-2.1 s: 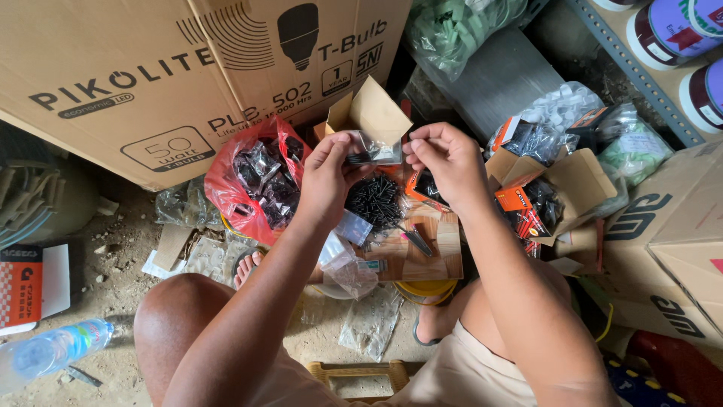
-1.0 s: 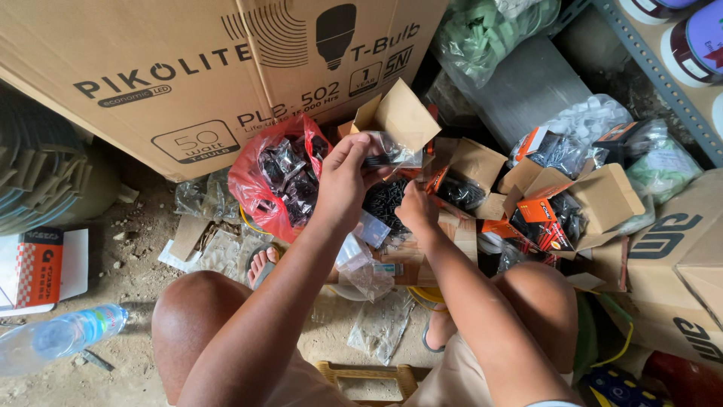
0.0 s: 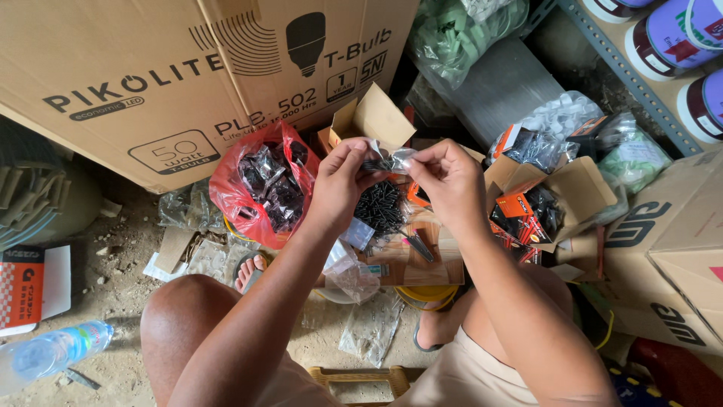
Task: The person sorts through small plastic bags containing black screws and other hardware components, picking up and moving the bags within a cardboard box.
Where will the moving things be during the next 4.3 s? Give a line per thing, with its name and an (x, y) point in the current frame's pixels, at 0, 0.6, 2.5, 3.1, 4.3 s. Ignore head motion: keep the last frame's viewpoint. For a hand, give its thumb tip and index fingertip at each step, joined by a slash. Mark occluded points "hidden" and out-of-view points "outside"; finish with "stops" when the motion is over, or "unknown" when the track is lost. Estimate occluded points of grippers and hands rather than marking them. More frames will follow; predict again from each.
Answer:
small clear plastic bag of black screws: (384, 159) (372, 161) (376, 187) (372, 183) (366, 159)
left hand: (360, 143)/(373, 143) (353, 143)/(365, 142) (364, 149)/(381, 157) (360, 150)/(376, 156) (339, 147)/(350, 148)
right hand: (410, 161)/(418, 158) (393, 175)/(384, 167) outside/(542, 375) (374, 204)/(379, 197) (385, 205)/(383, 205)

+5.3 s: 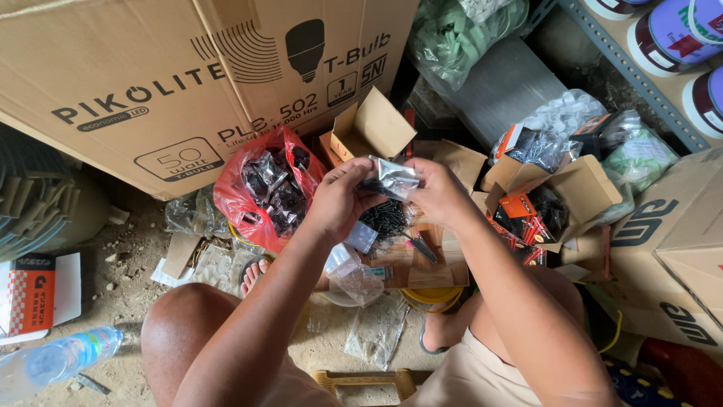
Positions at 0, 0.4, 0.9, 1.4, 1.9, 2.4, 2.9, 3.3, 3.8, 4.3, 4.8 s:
small clear plastic bag of black screws: (391, 179) (394, 184) (398, 213) (401, 207) (391, 177) (394, 195) (389, 172) (373, 161) (383, 165) (375, 167) (368, 165)
left hand: (365, 166)/(371, 166) (377, 167)/(387, 169) (396, 190)/(403, 196) (389, 183)/(399, 187) (367, 160)/(376, 163) (383, 175)/(392, 179) (365, 158)/(375, 160) (346, 147)/(355, 149) (360, 151)/(372, 151) (351, 152)/(366, 150) (346, 153)/(355, 149)
right hand: (398, 195)/(397, 181) (393, 195)/(397, 195) (408, 194)/(390, 184) (401, 189)/(388, 186) (396, 186)/(392, 175) (407, 170)/(398, 150) (420, 161)/(417, 147) (440, 144)/(439, 134) (409, 157)/(418, 155) (395, 158)/(401, 153) (391, 162)/(390, 155)

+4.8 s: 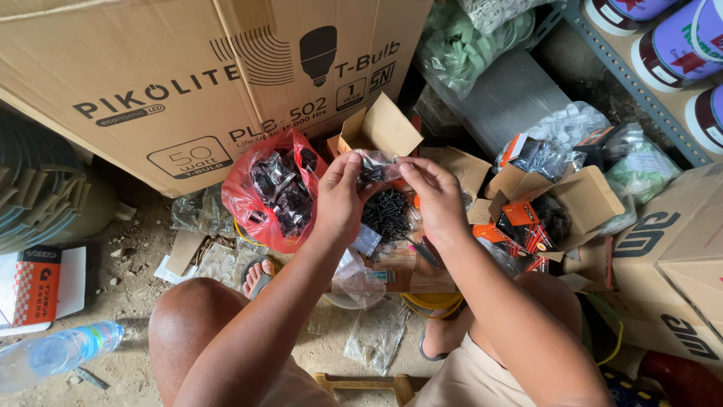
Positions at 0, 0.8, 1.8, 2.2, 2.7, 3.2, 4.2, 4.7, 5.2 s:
small clear plastic bag of black screws: (376, 168) (376, 169) (392, 171) (395, 174) (389, 168) (405, 164) (406, 169) (403, 173) (396, 176)
left hand: (354, 156)/(363, 152) (352, 157)/(363, 155) (364, 158)/(375, 161) (368, 160)/(379, 161) (368, 162)/(372, 155) (390, 179)/(384, 159) (396, 180)/(393, 161) stops
right hand: (399, 166)/(398, 159) (391, 179)/(394, 162) (421, 163)/(410, 150) (401, 194)/(394, 174) (437, 162)/(441, 147) (449, 154)/(459, 141) (428, 161)/(435, 153) (423, 165)/(426, 155) (416, 168)/(418, 165)

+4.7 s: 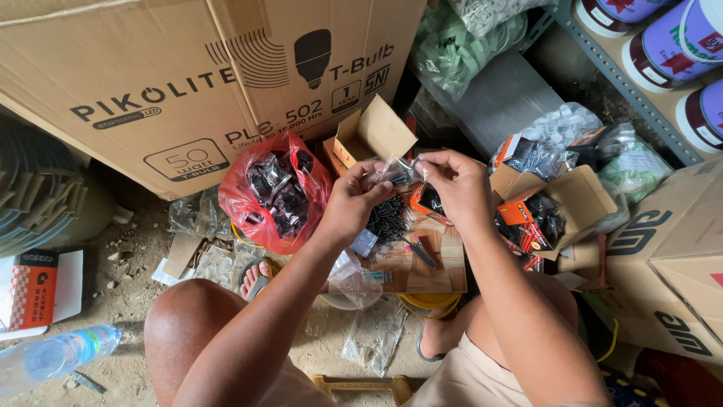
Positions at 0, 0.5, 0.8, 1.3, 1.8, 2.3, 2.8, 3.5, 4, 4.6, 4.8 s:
small clear plastic bag of black screws: (396, 173) (390, 176) (392, 173) (396, 170) (393, 170) (370, 162) (366, 162) (372, 170) (396, 175) (384, 173) (391, 170)
left hand: (390, 181)/(386, 165) (392, 183)/(389, 167) (389, 180)/(385, 163) (387, 180)/(385, 163) (373, 171)/(375, 163) (352, 159)/(355, 159) (347, 158)/(350, 158) (347, 159)/(353, 161) (374, 166)/(373, 173) (362, 164)/(367, 168) (369, 164)/(371, 175)
right hand: (417, 165)/(419, 155) (409, 168)/(412, 165) (421, 164)/(415, 169) (424, 165)/(416, 160) (429, 162)/(422, 162) (393, 218)/(390, 225) (390, 221)/(394, 217) (442, 161)/(440, 156) (417, 164)/(432, 179) (414, 168)/(407, 166) unknown

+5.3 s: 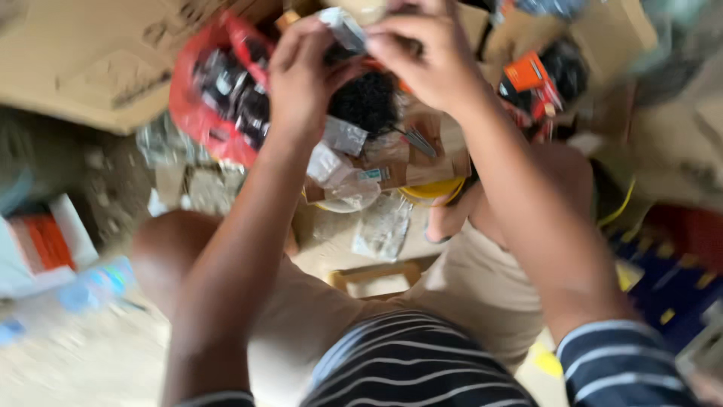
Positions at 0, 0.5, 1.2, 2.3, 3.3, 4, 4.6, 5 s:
small clear plastic bag of black screws: (345, 34) (336, 26) (334, 21) (344, 28) (346, 40) (332, 27) (316, 21) (316, 25)
left hand: (327, 29)/(329, 27) (306, 21)/(313, 16) (293, 14)/(305, 18) (306, 17)/(315, 18) (320, 23)/(333, 23) (303, 12)/(317, 9) (275, 13)/(283, 16) (272, 18)/(283, 20)
right hand: (372, 42)/(369, 33) (398, 1)/(392, 4) (377, 103)/(375, 104) (393, 16)/outside (364, 40)/(361, 17) (357, 31)/(351, 24) (376, 59)/(375, 65) (386, 103)/(395, 103)

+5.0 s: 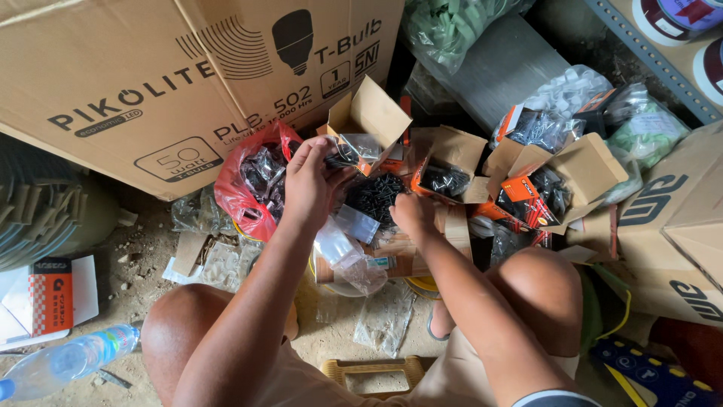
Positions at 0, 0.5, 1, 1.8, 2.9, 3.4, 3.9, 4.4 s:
small clear plastic bag of black screws: (355, 150) (353, 151) (360, 149) (372, 155) (367, 159) (368, 155) (360, 151) (363, 152)
left hand: (324, 140)/(331, 143) (323, 139)/(330, 141) (331, 139)/(339, 140) (343, 143)/(350, 145) (349, 146)/(361, 144) (339, 146)/(350, 144) (331, 144)/(341, 144) (332, 143)/(342, 143)
right hand: (392, 208)/(400, 209) (393, 204)/(398, 204) (434, 147)/(422, 138) (413, 150)/(411, 144) (384, 167)/(378, 156) (397, 151)/(394, 145) (395, 202)/(393, 207) (406, 208)/(398, 211)

